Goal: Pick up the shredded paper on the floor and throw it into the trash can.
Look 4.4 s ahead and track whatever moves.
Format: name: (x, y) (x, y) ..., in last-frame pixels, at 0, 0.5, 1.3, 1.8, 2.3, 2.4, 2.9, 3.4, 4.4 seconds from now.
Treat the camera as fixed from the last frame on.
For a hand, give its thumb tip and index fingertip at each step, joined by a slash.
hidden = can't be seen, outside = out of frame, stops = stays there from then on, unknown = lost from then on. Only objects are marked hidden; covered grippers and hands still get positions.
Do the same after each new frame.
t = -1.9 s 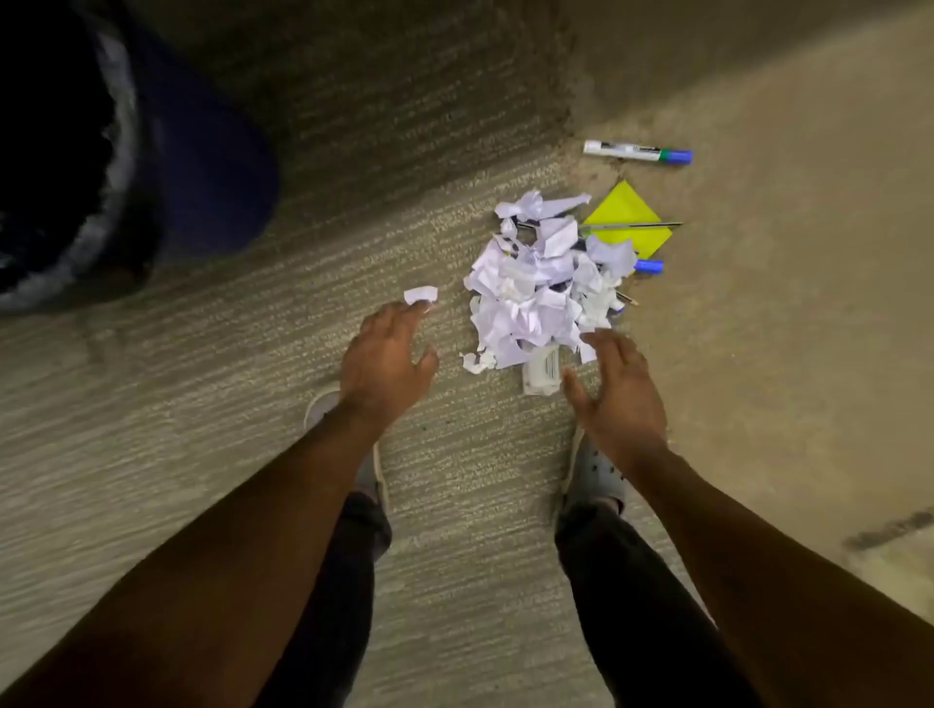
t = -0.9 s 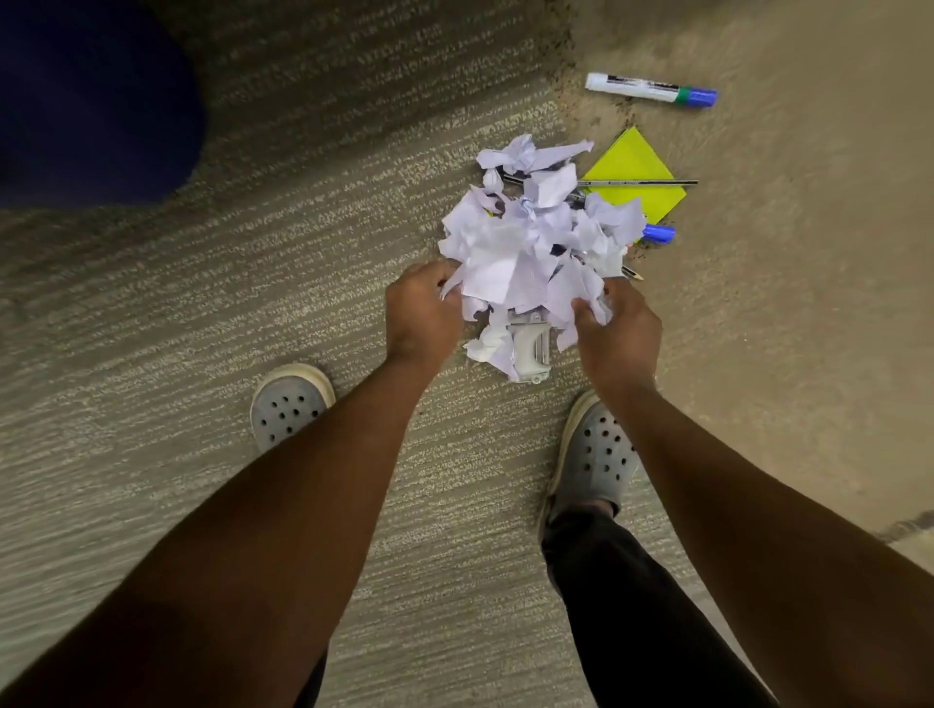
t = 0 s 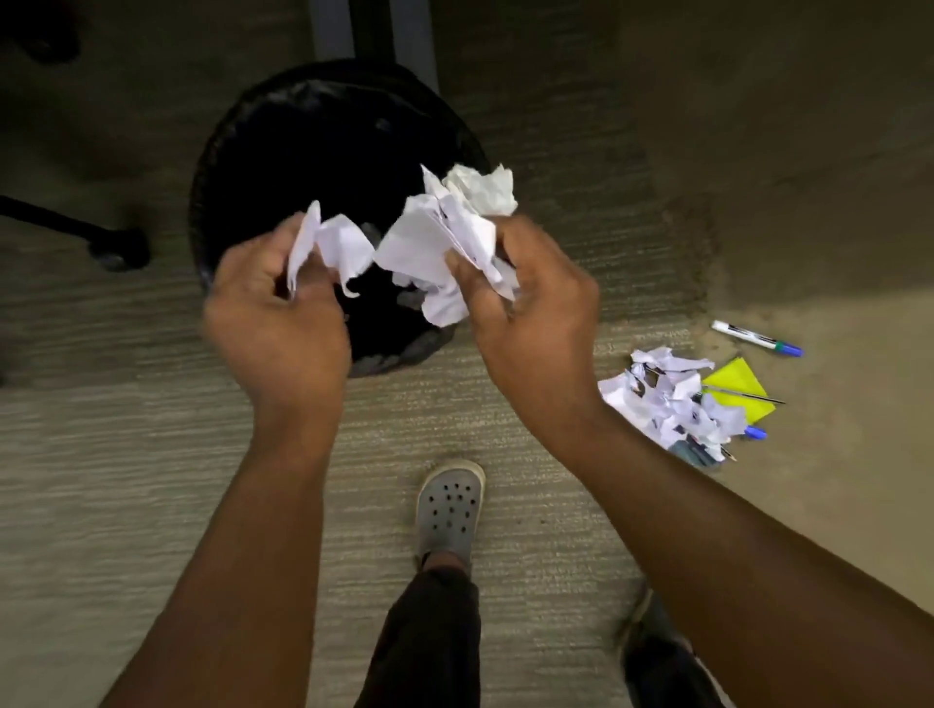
small bunch of white paper scraps: (330, 248) (342, 265) hidden hidden hidden hidden hidden hidden hidden
handful of crumpled white paper: (450, 241) (400, 265) (400, 265) (400, 265) (400, 265) (400, 265) (400, 265) (400, 265) hidden
handful of shredded white paper: (664, 406) (664, 406) (664, 406) (660, 425) (647, 430) (649, 433) (662, 377) (333, 180) (435, 273)
left hand: (307, 246)/(292, 213) (329, 275)/(311, 226) (587, 435)/(586, 404) (627, 454)/(636, 389) (623, 434)/(624, 427) (616, 437)/(616, 427) (591, 382)/(610, 370) (282, 200)/(271, 205) (529, 414)/(528, 395)
right hand: (466, 254)/(472, 233) (365, 283)/(376, 211) (655, 455)/(662, 438) (655, 449)/(710, 409) (660, 443)/(662, 417) (674, 445)/(678, 421) (714, 377)/(730, 358) (397, 195)/(408, 159) (599, 396)/(605, 377)

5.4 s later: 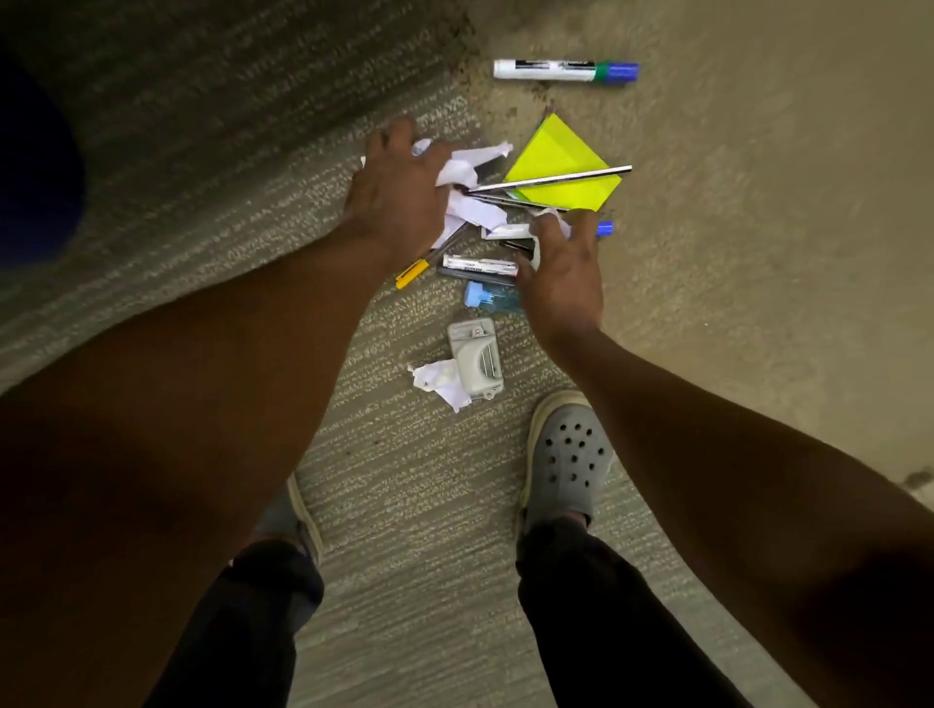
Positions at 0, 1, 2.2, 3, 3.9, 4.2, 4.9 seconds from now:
bunch of torn white paper: (435, 172) (399, 209) (463, 217) (470, 225) (215, 241) outside outside
bunch of torn white paper: (549, 231) (453, 169) (528, 290) (501, 195) (311, 210) outside outside
left hand: (440, 187)/(439, 156) (404, 225)/(395, 183) (449, 222)/(444, 205) (473, 252)/(466, 206) (65, 216)/(100, 219) unknown
right hand: (526, 260)/(533, 230) (463, 179)/(458, 147) (518, 299)/(527, 281) (518, 201)/(519, 186) (177, 189)/(210, 213) unknown

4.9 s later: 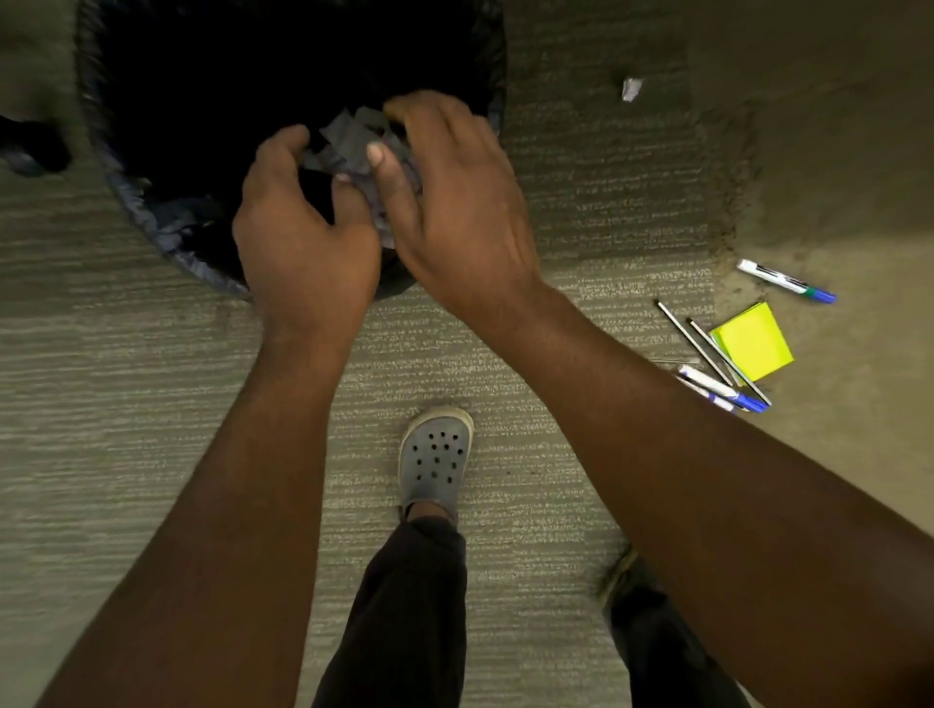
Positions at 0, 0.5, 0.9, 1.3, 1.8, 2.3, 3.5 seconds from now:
torn white paper scrap: (605, 451) (605, 451) (605, 451) (605, 451) (604, 438) (605, 450) (613, 338)
tiny white paper scrap: hidden hidden (627, 390) (627, 390) (625, 397) (589, 412) hidden
left hand: (340, 162)/(293, 123) (527, 195)/(462, 123) (575, 258)/(560, 202) (610, 423)/(642, 392) (612, 393)/(620, 384) (584, 417)/(597, 412) (611, 351)/(619, 338)
right hand: (383, 141)/(397, 106) (618, 254)/(612, 252) (673, 383)/(664, 386) (631, 456)/(640, 449) (613, 464)/(611, 431) (620, 470)/(615, 456) (636, 332)/(621, 324)

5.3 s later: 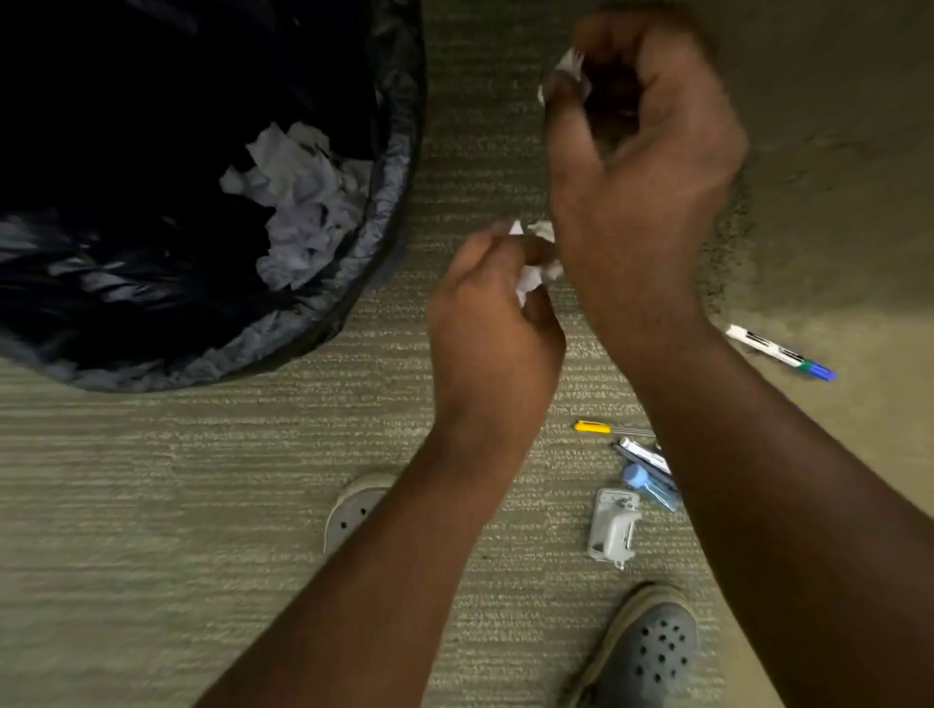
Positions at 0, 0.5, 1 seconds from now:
right hand: (578, 73)/(588, 54) (172, 87)/outside (548, 444)/(542, 406)

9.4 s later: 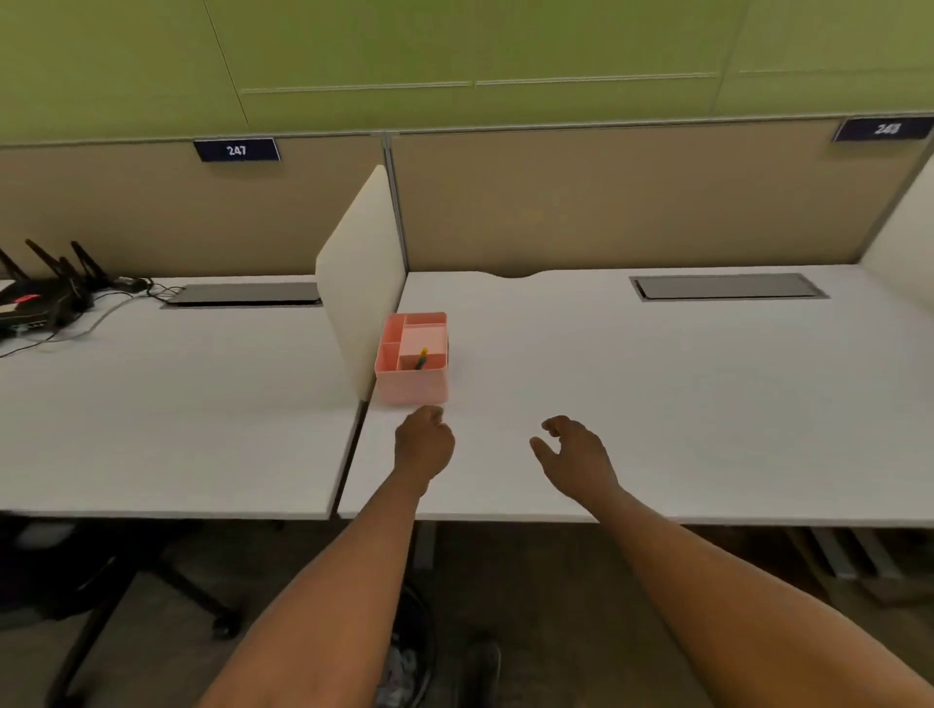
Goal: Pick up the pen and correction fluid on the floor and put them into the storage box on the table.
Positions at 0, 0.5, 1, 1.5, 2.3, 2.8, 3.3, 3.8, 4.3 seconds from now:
left hand: (439, 433)/(440, 416) (551, 691)/(551, 654) outside outside outside outside outside outside outside
right hand: (534, 440)/(545, 426) outside/(635, 684) outside outside outside outside outside outside outside

